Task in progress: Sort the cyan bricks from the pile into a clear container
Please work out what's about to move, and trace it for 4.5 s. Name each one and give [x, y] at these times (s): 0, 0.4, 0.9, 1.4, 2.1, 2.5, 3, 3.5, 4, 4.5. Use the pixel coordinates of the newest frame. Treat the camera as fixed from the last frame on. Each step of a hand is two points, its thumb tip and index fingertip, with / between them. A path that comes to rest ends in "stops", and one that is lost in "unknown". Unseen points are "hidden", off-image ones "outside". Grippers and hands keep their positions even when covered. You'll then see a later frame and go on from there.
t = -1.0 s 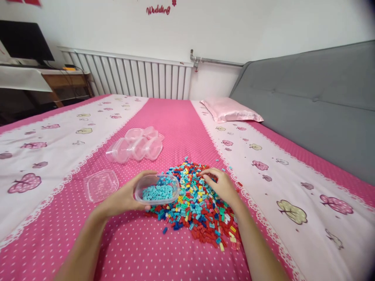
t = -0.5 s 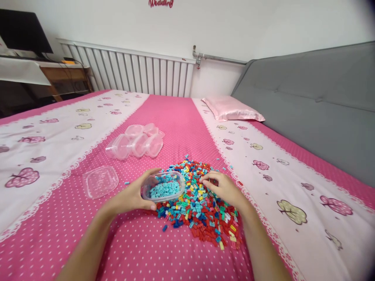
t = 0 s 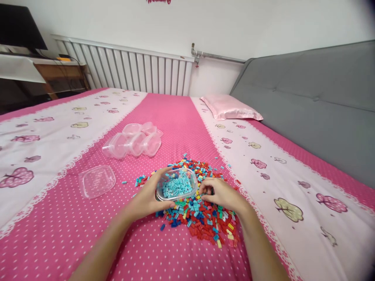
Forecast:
clear plastic container with cyan bricks: [176, 185] [181, 190] [186, 198] [182, 200] [192, 199] [186, 195] [184, 189] [182, 189] [181, 192] [183, 195]
left hand: [176, 204]/[171, 169] [179, 211]/[176, 174] [189, 218]/[187, 179] [190, 221]/[187, 180] [191, 220]/[188, 179] [186, 212]/[184, 176] [182, 204]/[179, 172] [180, 203]/[177, 172] [179, 209]/[176, 174] [180, 218]/[178, 177]
right hand: [203, 198]/[201, 196] [204, 188]/[203, 187] [190, 185]/[188, 185] [183, 196]/[183, 199] [223, 166]/[221, 165] [224, 166]/[219, 166] [214, 173]/[211, 175] [210, 172]/[205, 173] [205, 176]/[201, 177] [199, 189]/[195, 186]

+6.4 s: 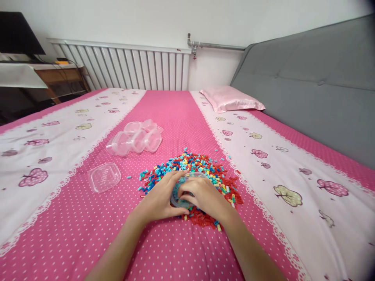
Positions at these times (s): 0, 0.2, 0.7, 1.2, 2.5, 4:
clear plastic container with cyan bricks: [184, 195] [184, 195] [186, 191] [177, 178] [182, 182] [183, 193]
left hand: [191, 216]/[187, 173] [191, 216]/[188, 173] [187, 211]/[182, 170] [175, 191]/[169, 163] [179, 197]/[174, 165] [190, 208]/[185, 171]
right hand: [181, 198]/[179, 201] [182, 197]/[180, 201] [192, 180]/[185, 186] [208, 165]/[202, 167] [209, 164]/[204, 161] [184, 188]/[180, 191]

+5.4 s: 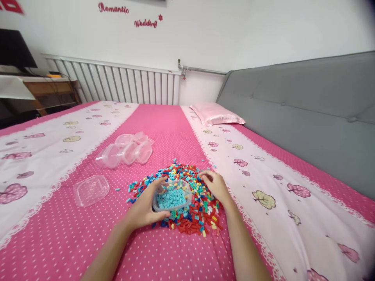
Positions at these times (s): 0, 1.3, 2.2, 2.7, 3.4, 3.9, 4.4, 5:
clear plastic container with cyan bricks: [172, 196] [174, 197] [171, 197] [169, 200] [167, 202] [167, 202] [172, 196] [172, 195]
right hand: [203, 175]/[199, 175] [194, 181]/[193, 182] [168, 185]/[164, 188] [171, 193]/[166, 194] [167, 196]/[162, 198] [168, 193]/[163, 199] [193, 169]/[186, 171] [196, 184]/[193, 181]

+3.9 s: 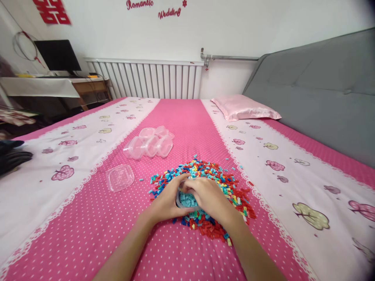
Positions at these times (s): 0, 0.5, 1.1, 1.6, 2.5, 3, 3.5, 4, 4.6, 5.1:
clear plastic container with cyan bricks: [188, 197] [194, 192] [193, 191] [194, 192] [184, 188] [185, 188] [189, 192] [192, 194] [189, 200] [190, 200]
left hand: [195, 211]/[189, 177] [192, 208]/[188, 174] [190, 204]/[189, 175] [191, 204]/[189, 175] [181, 200]/[178, 170] [182, 201]/[180, 171] [186, 204]/[184, 173] [188, 207]/[186, 174] [193, 213]/[192, 178] [194, 214]/[192, 178]
right hand: [190, 189]/[184, 194] [217, 166]/[210, 167] [219, 182]/[216, 178] [220, 182]/[215, 178] [218, 172]/[215, 173] [209, 175]/[207, 174] [213, 170]/[211, 170] [212, 165]/[209, 163] [190, 197]/[186, 200] [190, 192]/[187, 191]

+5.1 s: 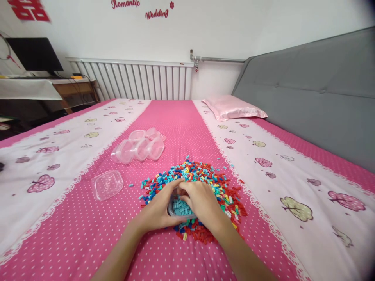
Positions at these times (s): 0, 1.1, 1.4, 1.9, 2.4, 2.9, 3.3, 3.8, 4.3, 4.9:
clear plastic container with cyan bricks: [182, 205] [182, 203] [182, 203] [188, 201] [187, 200] [187, 199] [187, 200] [187, 199] [181, 202] [181, 202]
right hand: [182, 196]/[179, 195] [184, 195]/[178, 201] [186, 194]/[178, 200] [202, 178]/[192, 181] [207, 178]/[203, 177] [204, 179]/[200, 179] [207, 174]/[204, 173] [203, 172]/[201, 170] [184, 196]/[181, 201] [184, 195]/[181, 199]

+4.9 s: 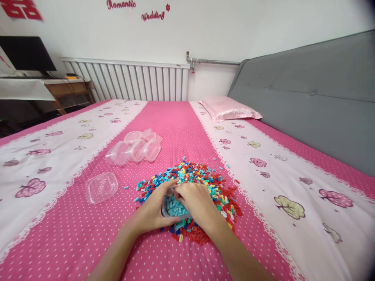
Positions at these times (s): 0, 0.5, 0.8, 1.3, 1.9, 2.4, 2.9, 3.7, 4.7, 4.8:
right hand: [180, 196]/[177, 200] [179, 195]/[176, 200] [180, 195]/[177, 199] [181, 194]/[177, 197] [179, 196]/[176, 201] [197, 175]/[188, 176] [208, 178]/[205, 178] [205, 182]/[204, 182] [185, 181]/[185, 180] [177, 193]/[176, 192]

